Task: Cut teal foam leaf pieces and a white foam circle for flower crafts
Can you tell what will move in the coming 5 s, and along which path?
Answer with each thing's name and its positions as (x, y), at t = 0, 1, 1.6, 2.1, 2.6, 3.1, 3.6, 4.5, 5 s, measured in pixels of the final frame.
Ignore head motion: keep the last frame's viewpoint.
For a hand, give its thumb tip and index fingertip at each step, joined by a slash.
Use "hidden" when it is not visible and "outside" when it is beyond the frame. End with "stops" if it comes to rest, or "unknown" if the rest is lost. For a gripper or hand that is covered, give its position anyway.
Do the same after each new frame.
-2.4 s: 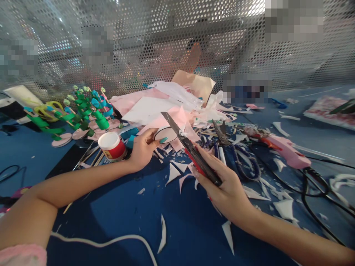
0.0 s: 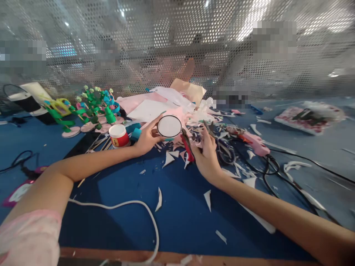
red and black utility knife: (187, 146) (187, 145) (186, 136) (186, 136) (186, 136) (181, 126) (181, 117) (191, 122) (191, 122)
white foam circle with black outline: (169, 126) (174, 143) (179, 148) (174, 145) (178, 145) (174, 136) (176, 128) (181, 124) (181, 124)
pink sheet strip: (176, 115) (176, 115) (176, 115) (176, 115) (176, 115) (162, 116) (160, 138) (167, 134) (171, 145)
left hand: (170, 139)/(163, 115) (175, 159)/(177, 129) (177, 165)/(180, 133) (164, 143)/(169, 126) (162, 133)/(164, 123) (158, 125)/(161, 118) (159, 160)/(162, 147) (173, 142)/(173, 132) (173, 163)/(170, 145)
right hand: (192, 141)/(199, 128) (190, 142)/(188, 158) (202, 148)/(206, 126) (183, 168)/(174, 146) (179, 160)/(171, 150) (180, 145)/(171, 138) (177, 136)/(171, 127) (194, 148)/(202, 153) (219, 146)/(202, 145)

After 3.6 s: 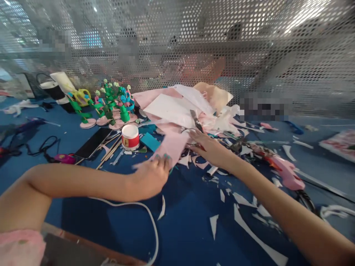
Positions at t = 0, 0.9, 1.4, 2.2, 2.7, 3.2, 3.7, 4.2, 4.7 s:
red and black utility knife: (197, 124) (208, 133) stops
white foam circle with black outline: (190, 136) (196, 133) stops
pink sheet strip: (171, 149) (178, 142) (180, 155) (180, 171) (179, 167) stops
red and white paper cup: (130, 137) (130, 137) (130, 137) (130, 137) (136, 133) (142, 129) (179, 146) (176, 130) (178, 145)
white marker with black end: (213, 170) (217, 168) (218, 167) (209, 170) (203, 165) (191, 156) (174, 202) (176, 197) (217, 165)
left hand: (166, 170)/(171, 155) (184, 150)/(186, 139) (181, 174)/(180, 152) (181, 157)/(190, 157) (156, 136)/(162, 117) (146, 124)/(151, 117) (179, 143)/(196, 135) (175, 129)/(187, 114) (180, 146)/(191, 133)
right hand: (189, 145)/(185, 133) (207, 165)/(215, 172) (238, 167)/(216, 162) (222, 169)/(201, 159) (214, 165)/(202, 165) (206, 162)/(188, 158) (181, 200)/(176, 192) (185, 195)/(177, 188) (203, 142)/(211, 154)

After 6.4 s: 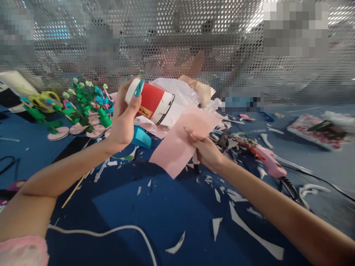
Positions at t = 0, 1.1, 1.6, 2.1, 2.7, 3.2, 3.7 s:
pink sheet strip: hidden (166, 183) (166, 179) (161, 147) (166, 152) (170, 154) (183, 152)
red and white paper cup: (151, 102) (158, 135) (159, 133) (151, 120) (153, 112) (149, 146) (160, 151)
white marker with black end: hidden (177, 169) (181, 177) (183, 151) (184, 128) (188, 126) (192, 125)
left hand: (136, 91)/(139, 78) (157, 137)/(158, 121) (158, 129)/(158, 119) (152, 114)/(150, 107) (155, 114)/(154, 95) (151, 153)/(161, 137) (161, 159)/(170, 142)

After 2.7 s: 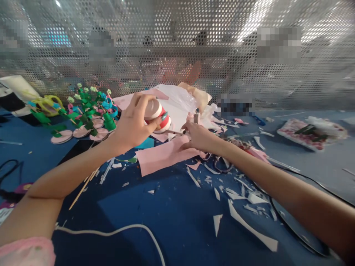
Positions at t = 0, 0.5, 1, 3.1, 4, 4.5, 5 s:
pink sheet strip: (168, 154) (171, 157) (183, 154) (180, 149) stops
red and white paper cup: (158, 117) (153, 149) (164, 153) (167, 154) (165, 156) (166, 155) (167, 153)
white marker with black end: (185, 132) (189, 130) (193, 129) (222, 124) (187, 136) (187, 137) (237, 146)
black marker cap: hidden hidden hidden hidden (162, 129) (165, 135) (164, 136)
left hand: (161, 119)/(160, 102) (156, 155)/(165, 140) (166, 161)/(173, 145) (139, 161)/(154, 154) (171, 149)/(165, 135) (167, 153)/(163, 143) (165, 153)/(168, 144)
right hand: (179, 149)/(181, 130) (182, 145)/(184, 140) (190, 139)/(193, 135) (214, 116)/(206, 121) (169, 148)/(178, 133) (168, 149)/(179, 136) (213, 142)/(212, 155)

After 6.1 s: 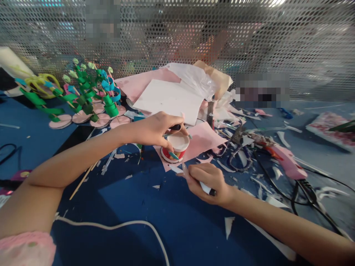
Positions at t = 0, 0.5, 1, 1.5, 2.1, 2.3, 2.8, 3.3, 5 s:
white marker with black end: (202, 185) (190, 180) (210, 173) (214, 147) (202, 127) (196, 123) (204, 129) (215, 147) (172, 113)
black marker cap: (176, 127) (176, 128) (176, 128) (175, 128) (176, 128) (175, 128) (175, 128) (175, 128) (178, 137)
right hand: (186, 174)/(203, 189) (177, 170)/(189, 183) (192, 167)/(202, 180) (193, 144)/(205, 154) (187, 130)/(196, 134) (181, 126)/(189, 131) (189, 132)/(198, 136) (196, 143)/(209, 152) (169, 127)/(174, 128)

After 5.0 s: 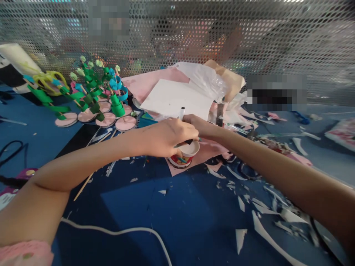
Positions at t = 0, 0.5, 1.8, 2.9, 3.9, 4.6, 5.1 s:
pink sheet strip: (202, 153) (202, 153) (202, 153) (202, 153) (180, 173) (176, 177) (176, 177)
red and white paper cup: (185, 152) (185, 152) (185, 152) (185, 152) (194, 148) (192, 157) (191, 158)
white marker with black end: (181, 115) (211, 131) (161, 178) (217, 202) (182, 224) (180, 227) (242, 207)
black marker cap: (189, 141) (188, 141) (188, 138) (186, 137) (187, 125) (190, 142) (188, 138)
left hand: (183, 148)/(191, 147) (187, 151)/(189, 147) (181, 150)/(188, 147) (183, 152)/(191, 146) (194, 151)/(197, 136) (195, 166)/(199, 152) (195, 166)/(195, 150)
right hand: (178, 129)/(182, 130) (193, 134)/(203, 144) (158, 169)/(160, 168) (202, 184)/(199, 188) (170, 248)/(173, 222) (170, 250)/(169, 223) (236, 206)/(207, 184)

